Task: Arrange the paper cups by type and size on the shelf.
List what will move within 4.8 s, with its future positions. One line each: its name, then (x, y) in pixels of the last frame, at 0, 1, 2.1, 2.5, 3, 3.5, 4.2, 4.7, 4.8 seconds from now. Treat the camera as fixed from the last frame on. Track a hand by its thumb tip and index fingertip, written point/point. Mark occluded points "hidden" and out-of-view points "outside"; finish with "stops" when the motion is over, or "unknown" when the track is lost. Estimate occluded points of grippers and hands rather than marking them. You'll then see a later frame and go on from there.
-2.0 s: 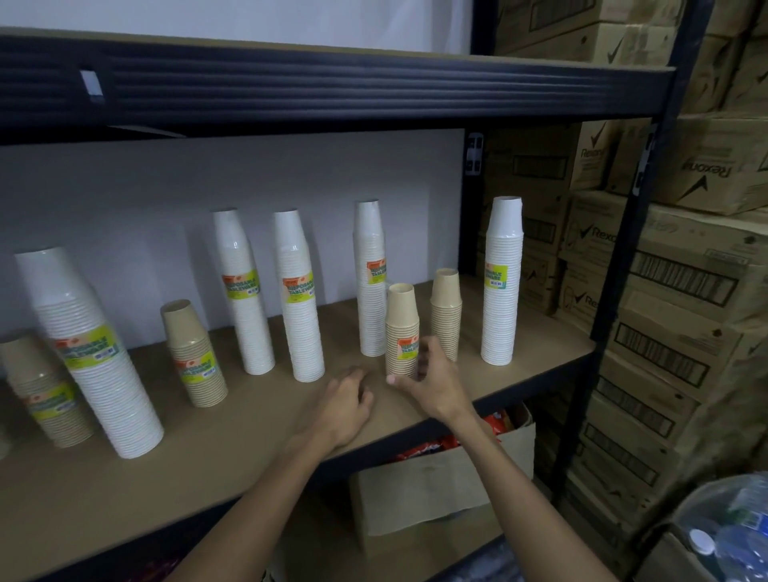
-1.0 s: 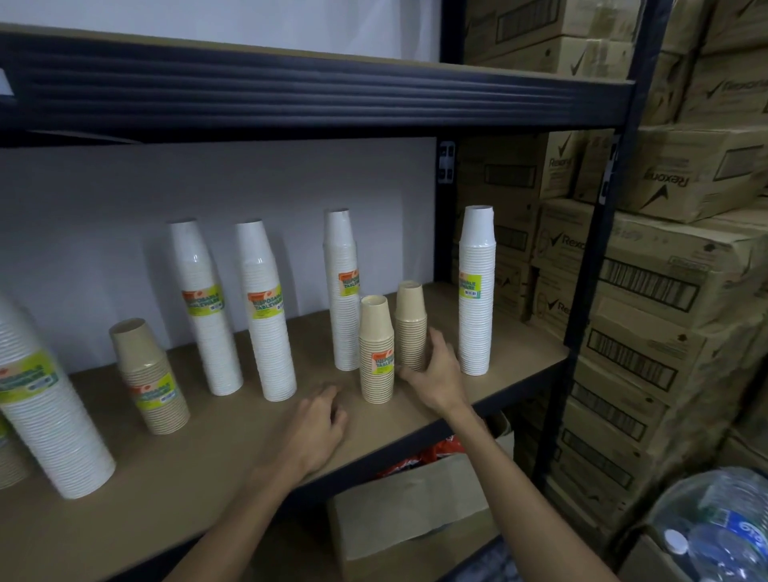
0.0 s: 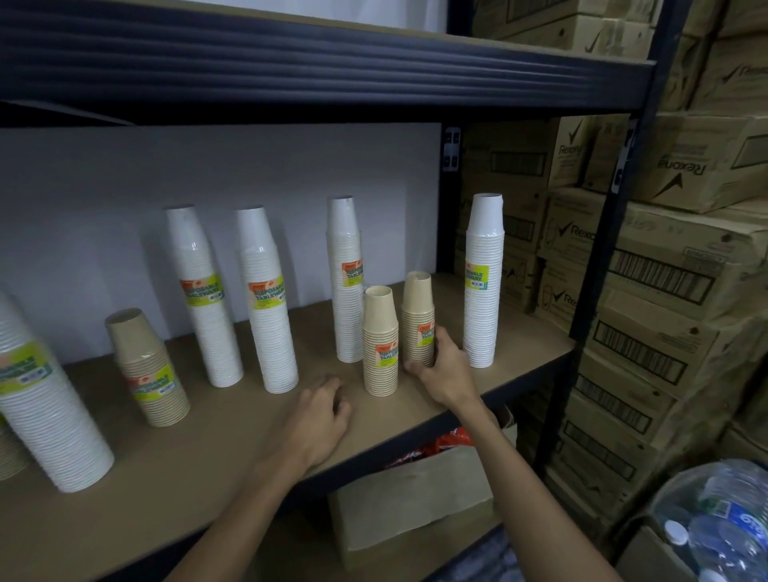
tall white paper cup stack: (38, 394) (38, 394) (38, 394) (38, 394) (38, 394) (101, 361) outside stops
left hand: (342, 394)/(343, 378) (341, 398)/(345, 380) (327, 417)/(332, 399) (205, 473)/(210, 469) outside outside outside outside outside
right hand: (404, 363)/(422, 331) (461, 344)/(481, 317) (440, 370)/(444, 376) (253, 448)/(258, 453) (67, 493)/(115, 437) (109, 467)/(160, 430) (8, 546)/(38, 500) outside/(19, 436) outside/(24, 438)

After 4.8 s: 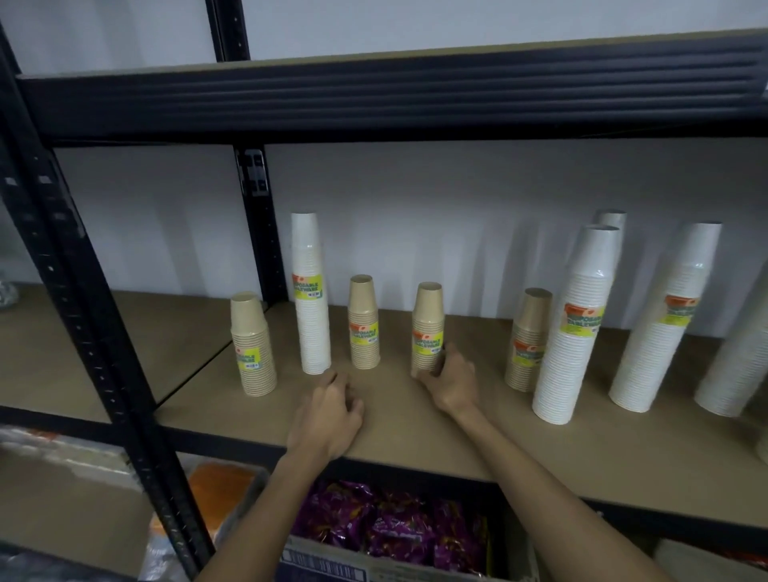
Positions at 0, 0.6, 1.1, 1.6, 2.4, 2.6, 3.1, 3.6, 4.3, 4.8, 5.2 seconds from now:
short brown paper cup stack: (364, 322) (364, 322) (388, 332) (393, 332) (399, 307) stops
short brown paper cup stack: (252, 346) (252, 346) (252, 346) (252, 346) (252, 346) (252, 346) (294, 352) (388, 351) stops
tall white paper cup stack: (577, 325) (577, 325) (577, 325) (577, 325) (577, 325) (577, 325) (577, 325) (577, 325) (577, 325) (592, 328) (630, 330)
left hand: (358, 399)/(353, 396) (361, 395)/(359, 382) (360, 395)/(356, 377) (359, 396)/(355, 379) (251, 408)/(238, 398) (239, 404)/(225, 387) (241, 402)/(234, 380) (349, 401)/(353, 389) (358, 402)/(359, 404) (504, 418)/(484, 387) (498, 418)/(480, 387)
right hand: (411, 372)/(435, 355) (354, 298)/(347, 259) (379, 311)/(381, 286) (380, 311)/(385, 285) (306, 342)/(312, 344) (262, 391)/(280, 368) (277, 396)/(302, 379) (381, 398)/(401, 382) (400, 388)/(422, 379) (551, 412)/(596, 391) (578, 408)/(599, 394)

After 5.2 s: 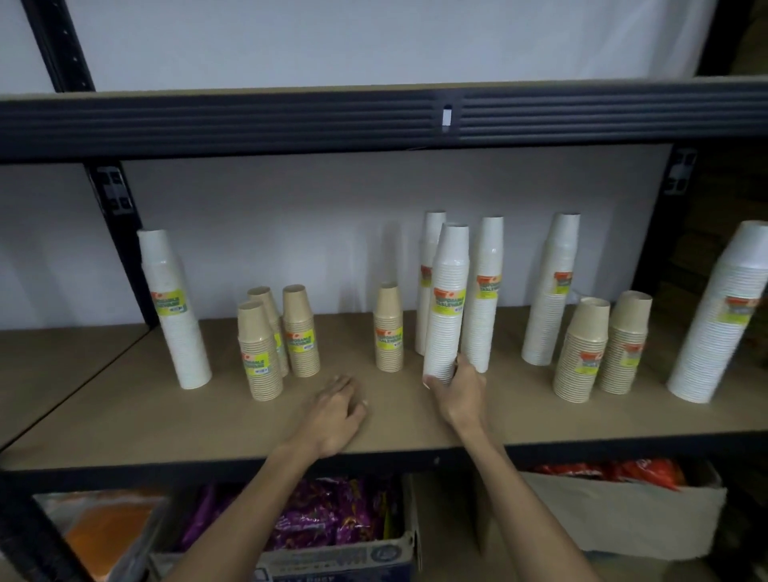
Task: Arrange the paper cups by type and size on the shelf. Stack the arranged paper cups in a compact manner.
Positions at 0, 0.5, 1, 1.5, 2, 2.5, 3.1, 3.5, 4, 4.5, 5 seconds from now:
short brown paper cup stack: (583, 350) (583, 350) (583, 350) (583, 350) (583, 350) (583, 350) (583, 350) (565, 355) (373, 374) (289, 370) (256, 370)
short brown paper cup stack: (389, 328) (389, 328) (386, 326) (310, 348) (295, 349) stops
left hand: (363, 398)/(353, 374) (347, 406)/(345, 381) (241, 412)/(217, 396) (245, 406)/(229, 384) (246, 406)/(231, 390) (325, 420)/(324, 413) (539, 397)/(521, 393) (504, 396)/(503, 391) (286, 418)/(288, 419) (220, 411)/(219, 412) (201, 412)/(206, 408)
right hand: (425, 378)/(443, 363) (401, 400)/(416, 380) (362, 364)/(408, 333) (304, 388)/(324, 366) (280, 386)/(311, 364) (356, 398)/(368, 384) (588, 399)/(603, 391) (554, 391)/(578, 382) (361, 422)/(390, 404) (262, 419)/(305, 397) (232, 415)/(280, 402)

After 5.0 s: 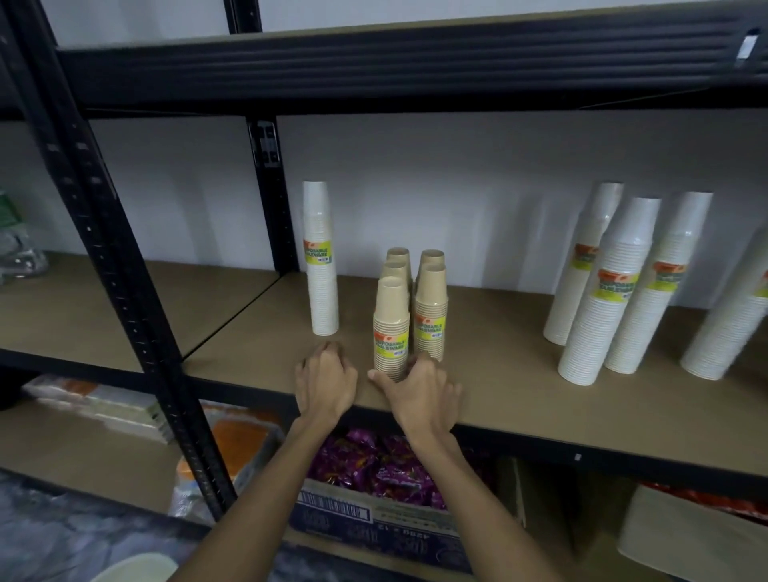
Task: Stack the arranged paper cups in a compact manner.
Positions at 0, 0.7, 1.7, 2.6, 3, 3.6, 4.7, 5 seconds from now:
short brown paper cup stack: outside outside outside (523, 362) (428, 341) (427, 332) stops
tall white paper cup stack: (611, 292) (611, 292) (611, 292) (611, 292) (611, 292) (611, 292) (611, 293) (706, 311)
left hand: (338, 359)/(340, 355) (382, 406)/(392, 407) (733, 426)/(724, 413) (452, 420)/(452, 415) (343, 366)/(344, 372) (346, 373)/(344, 362) (521, 376)/(512, 354) (519, 374)/(511, 349)
right hand: (370, 367)/(410, 363) (402, 382)/(424, 364) outside (510, 409)/(525, 395) (417, 384)/(435, 365) (402, 368)/(442, 360) (582, 373)/(602, 357) (661, 394)/(682, 377)

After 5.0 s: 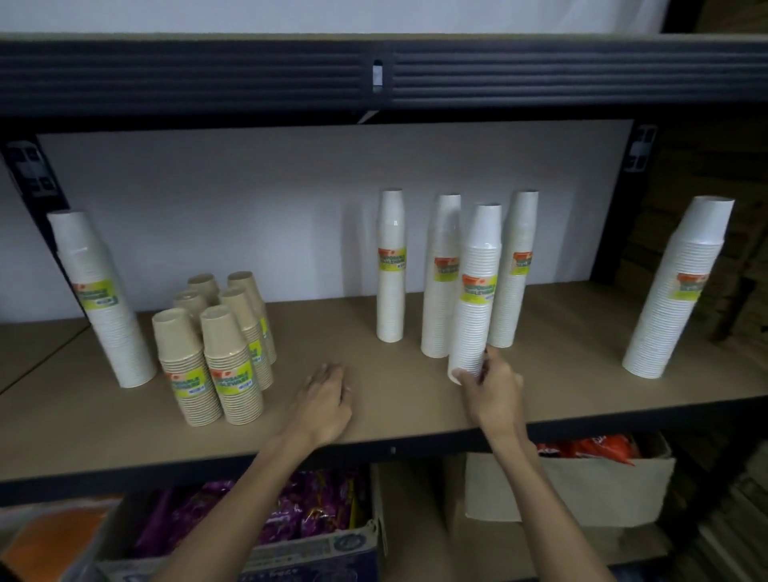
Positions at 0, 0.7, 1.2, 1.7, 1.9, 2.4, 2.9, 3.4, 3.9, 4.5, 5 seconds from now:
tall white paper cup stack: (475, 294) (476, 294) (476, 294) (476, 294) (476, 294) (476, 294) (396, 296) (370, 277) (364, 275) stops
tall white paper cup stack: (391, 265) (391, 265) (384, 265) (331, 274) (331, 275) (324, 199) stops
tall white paper cup stack: (442, 276) (442, 276) (442, 276) (442, 276) (442, 276) (442, 276) (442, 276) (442, 276) (442, 276) (439, 276) (345, 292)
left hand: (345, 382)/(340, 357) (333, 383)/(331, 360) (330, 390)/(329, 373) (330, 386)/(321, 357) (331, 386)/(322, 357) (330, 386)/(324, 368) (331, 385)/(323, 363) (331, 383)/(320, 358) (332, 383)/(323, 357) (331, 386)/(322, 365) (318, 394)/(310, 369)
right hand: (456, 372)/(472, 352) (360, 352)/(389, 326) (368, 329)/(387, 322) (322, 345)/(349, 333) (318, 347)/(352, 330) (448, 367)/(483, 340) (377, 373)/(402, 350) (355, 348)/(378, 332) (348, 345)/(374, 332) (422, 349)/(442, 332) (329, 372)/(357, 342)

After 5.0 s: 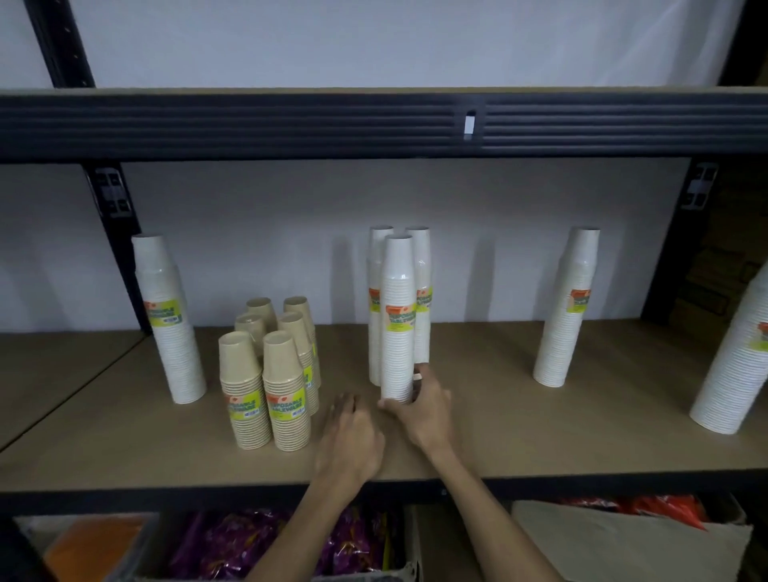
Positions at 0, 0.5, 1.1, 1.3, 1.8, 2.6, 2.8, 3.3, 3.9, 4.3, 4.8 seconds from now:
tall white paper cup stack: (738, 354) (738, 354) (738, 354) (738, 354) (738, 354) (738, 354) (738, 354) outside (697, 341) (487, 358) (390, 349)
tall white paper cup stack: (568, 307) (568, 307) (568, 307) (567, 307) (446, 325) (423, 323) stops
left hand: (366, 424)/(357, 397) (364, 416)/(358, 405) (443, 432)/(443, 414) (437, 436)/(431, 442) (378, 431)/(373, 429) (383, 443)/(383, 451) (432, 452)/(436, 438) (571, 422)/(550, 397) (500, 449)/(504, 433) (380, 466)/(377, 459) (361, 461)/(353, 443)
right hand: (378, 402)/(405, 372) (362, 399)/(399, 372) (536, 374)/(579, 351) (534, 373)/(555, 359) (423, 401)/(448, 381) (407, 404)/(427, 381) (448, 404)/(469, 378) (703, 421)/(748, 406) (610, 410)/(641, 391) (444, 433)/(474, 404) (366, 427)/(403, 403)

